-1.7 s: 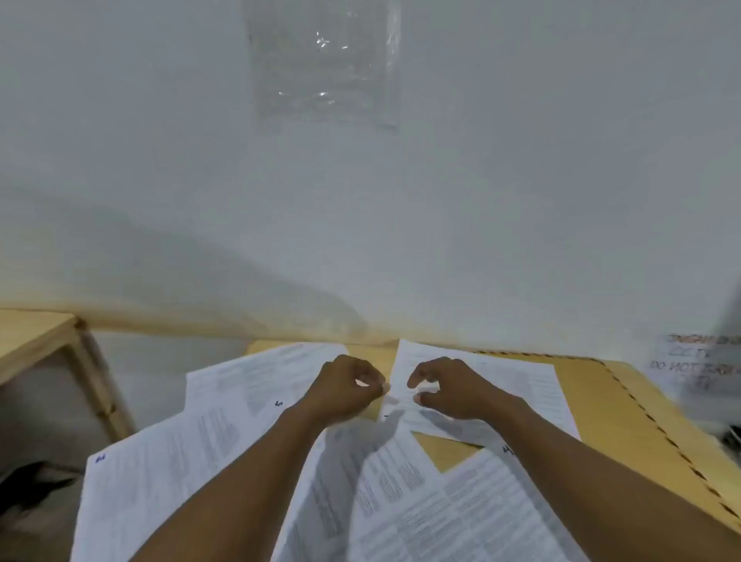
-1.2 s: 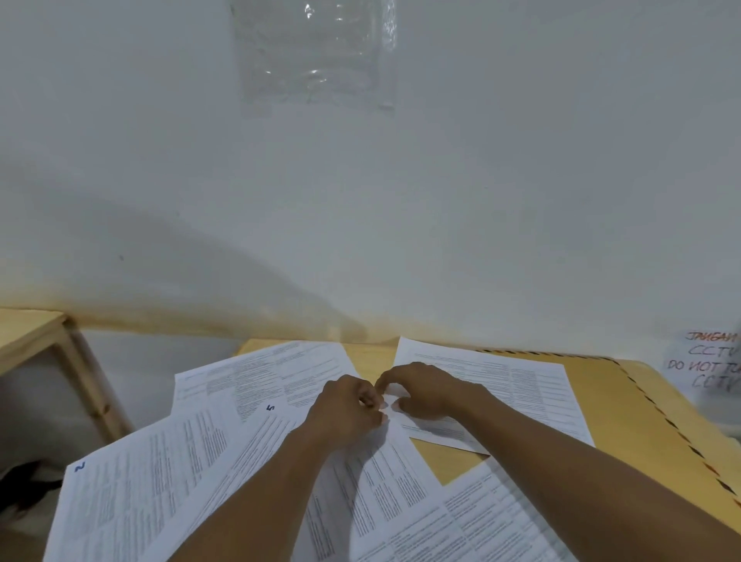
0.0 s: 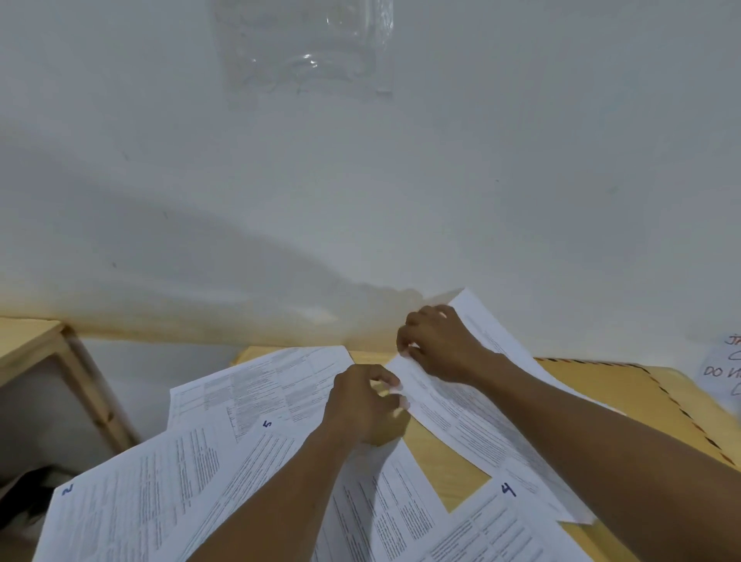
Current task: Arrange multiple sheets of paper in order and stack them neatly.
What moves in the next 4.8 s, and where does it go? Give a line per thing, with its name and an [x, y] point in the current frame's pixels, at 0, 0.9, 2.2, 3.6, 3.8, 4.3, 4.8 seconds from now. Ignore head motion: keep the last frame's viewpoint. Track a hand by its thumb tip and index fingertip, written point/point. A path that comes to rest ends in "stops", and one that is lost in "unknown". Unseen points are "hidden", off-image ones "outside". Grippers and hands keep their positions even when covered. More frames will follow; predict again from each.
printed sheet marked 1: [492, 411] [46, 511] outside outside outside outside outside
printed sheet marked 2: [127, 510] [127, 510] [182, 438] hidden hidden hidden hidden
left hand: [407, 399]/[403, 396] outside [16, 476]/[11, 460] [213, 366]/[222, 344] [242, 468]/[246, 451] [255, 530]/[259, 500] outside/[257, 554]
right hand: [408, 345]/[403, 348] [98, 200]/[103, 206] [103, 404]/[86, 413] [306, 347]/[297, 343] [322, 448]/[311, 446] [323, 525]/[300, 525] outside

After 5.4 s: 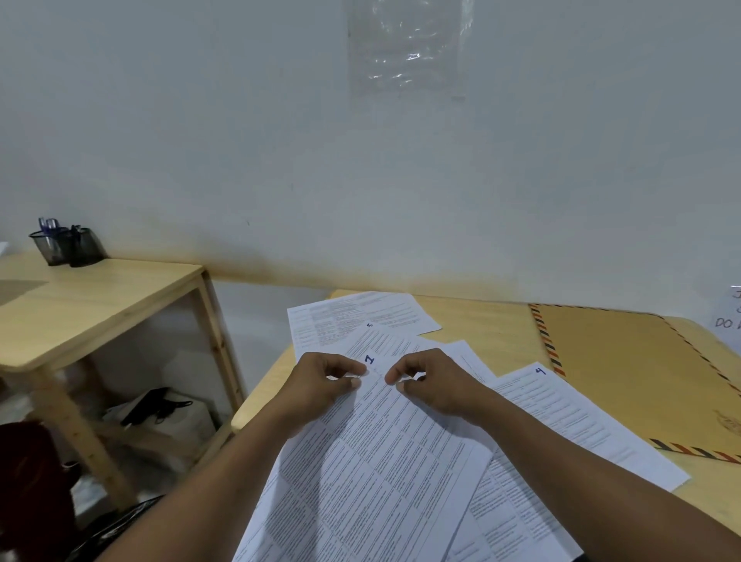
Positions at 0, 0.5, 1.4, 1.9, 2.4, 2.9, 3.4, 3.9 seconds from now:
printed sheet marked 1: [361, 481] [389, 461] [347, 468] [351, 463] [347, 462] [350, 421] [348, 436] [358, 435]
printed sheet marked 3: [463, 371] [467, 405] [474, 468] [476, 456] [473, 453] [466, 401] [462, 427] [467, 416]
left hand: [360, 378]/[366, 370] [393, 355]/[401, 347] [349, 374]/[359, 366] [352, 373]/[359, 365] [349, 376]/[356, 366] [349, 334]/[358, 326] [347, 355]/[359, 348] [355, 354]/[366, 347]
right hand: [401, 383]/[389, 382] [437, 359]/[426, 359] [417, 368]/[409, 359] [399, 372]/[390, 350] [396, 376]/[389, 352] [402, 316]/[388, 298] [403, 360]/[398, 333] [400, 354]/[397, 339]

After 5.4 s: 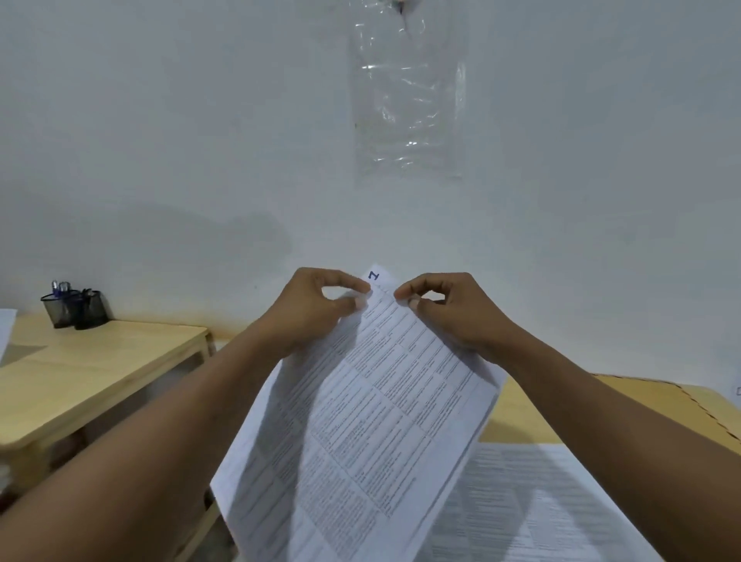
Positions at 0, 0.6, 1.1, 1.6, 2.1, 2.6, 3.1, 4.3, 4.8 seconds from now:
printed sheet marked 1: [359, 429] [393, 532] [409, 514] [397, 509] [442, 521] [443, 518] [435, 547] [459, 504] [450, 498]
printed sheet marked 4: [533, 504] [533, 504] [533, 504] [533, 504] [627, 554] outside [624, 558] hidden hidden
left hand: [364, 295]/[368, 290] [395, 432]/[404, 417] [416, 410]/[423, 392] [401, 401]/[410, 388] [455, 413]/[471, 403] [462, 415]/[477, 404] [455, 444]/[473, 436] [463, 404]/[477, 393] [458, 395]/[466, 386]
right hand: [414, 297]/[400, 299] [448, 421]/[437, 416] [496, 417]/[491, 412] [492, 413]/[483, 411] [570, 471]/[597, 466] [549, 451]/[553, 440] [529, 470]/[550, 460] [495, 381]/[482, 370] [488, 377]/[473, 368]

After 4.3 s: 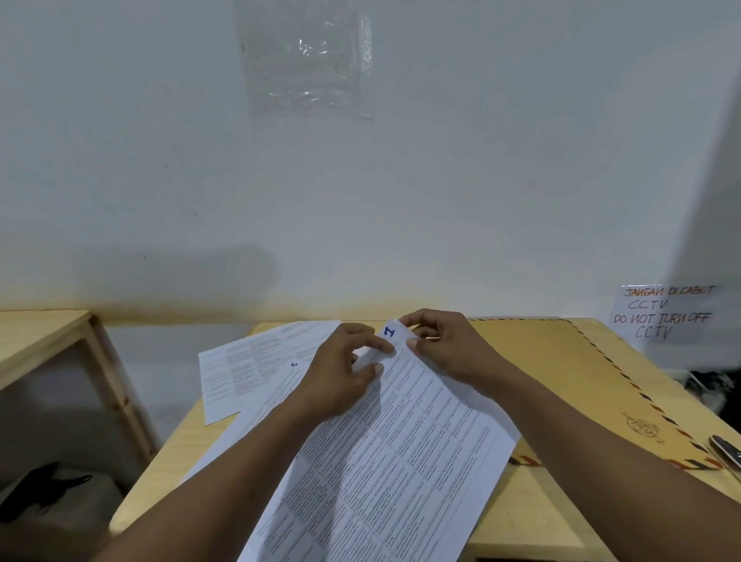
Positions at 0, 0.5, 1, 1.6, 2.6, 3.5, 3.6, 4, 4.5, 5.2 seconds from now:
printed sheet marked 1: [376, 463] [368, 459] [359, 464] [284, 503] [278, 470] [310, 448] [312, 449] [311, 463] [292, 460] [271, 467]
printed sheet marked 5: [255, 411] [255, 411] [255, 411] [286, 380] [277, 342] hidden hidden hidden hidden hidden
left hand: [380, 363]/[393, 350] [374, 355]/[381, 344] [359, 359]/[367, 348] [287, 401]/[294, 389] [278, 371]/[289, 353] [311, 346]/[325, 330] [314, 348]/[327, 331] [315, 359]/[321, 346] [288, 365]/[297, 357] [260, 376]/[271, 363]
right hand: [410, 336]/[397, 327] [404, 333]/[389, 325] [398, 340]/[373, 337] [331, 357]/[338, 371] [338, 363]/[329, 359] [349, 343]/[345, 340] [354, 345]/[344, 345] [354, 352]/[339, 356] [335, 351]/[318, 349] [343, 362]/[326, 361]

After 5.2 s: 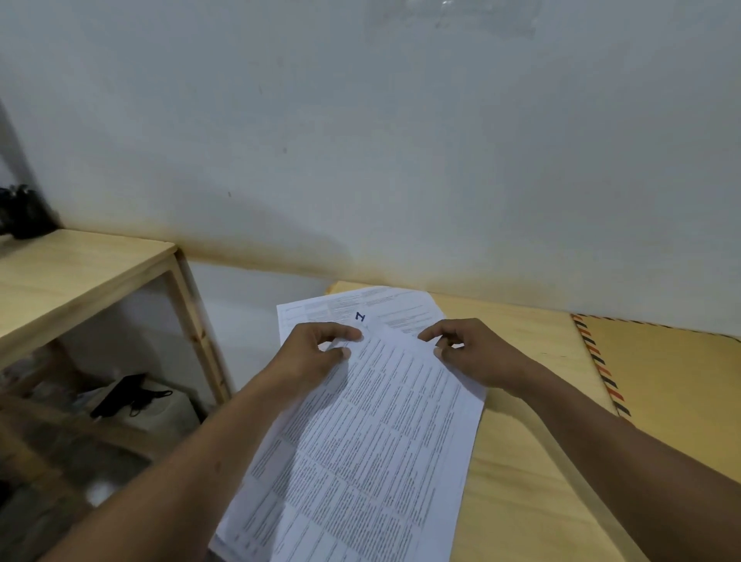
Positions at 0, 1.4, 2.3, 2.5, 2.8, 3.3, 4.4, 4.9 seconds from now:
printed sheet marked 1: [353, 452] [372, 444] [451, 417] [453, 419] [456, 425] [462, 431] [448, 418] [437, 410]
printed sheet marked 6: [365, 309] [455, 330] hidden hidden hidden hidden hidden hidden
left hand: [347, 348]/[361, 336] [383, 340]/[405, 334] [463, 312]/[488, 310] [462, 313]/[490, 312] [472, 322]/[491, 315] [472, 328]/[494, 319] [440, 320]/[463, 308] [427, 311]/[449, 296]
right hand: [441, 348]/[421, 342] [482, 375]/[479, 373] [535, 350]/[534, 355] [541, 351]/[532, 358] [542, 356]/[534, 364] [532, 321]/[507, 327] [551, 336]/[535, 333] [563, 349]/[549, 335]

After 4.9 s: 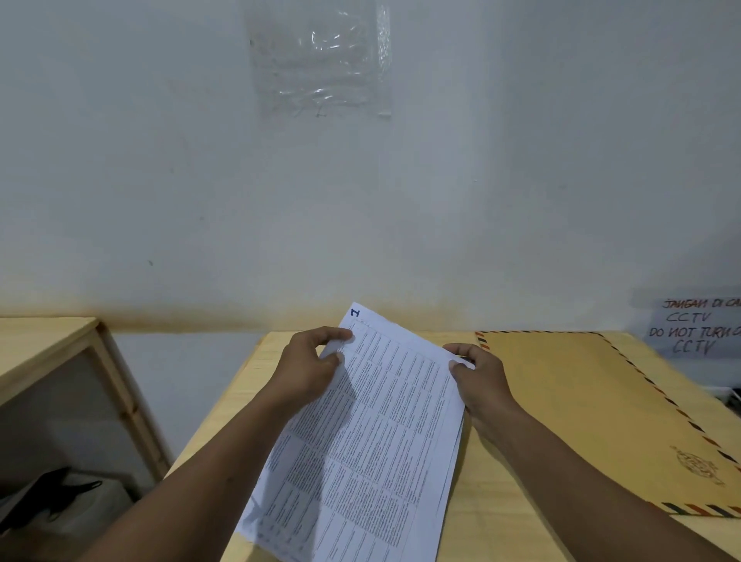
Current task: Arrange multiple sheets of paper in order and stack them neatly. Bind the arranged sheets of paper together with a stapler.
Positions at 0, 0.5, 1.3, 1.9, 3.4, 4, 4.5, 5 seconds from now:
printed sheet marked 1: [353, 440] [377, 455] [467, 492] outside [354, 465] [321, 458] [320, 464] [307, 454]
silver and yellow stapler: hidden hidden outside hidden [405, 299] [326, 357] [340, 356] [340, 356]
left hand: [335, 351]/[353, 334] [367, 355]/[389, 347] [468, 382]/[487, 365] [617, 429]/[642, 414] [317, 359]/[316, 339] [273, 398]/[282, 388] [305, 377]/[309, 360] [520, 446]/[531, 420]
right hand: [456, 365]/[443, 356] [430, 334]/[419, 332] [517, 382]/[516, 380] outside [398, 295]/[407, 285] [339, 356]/[330, 347] [404, 356]/[408, 343] [553, 440]/[557, 411]

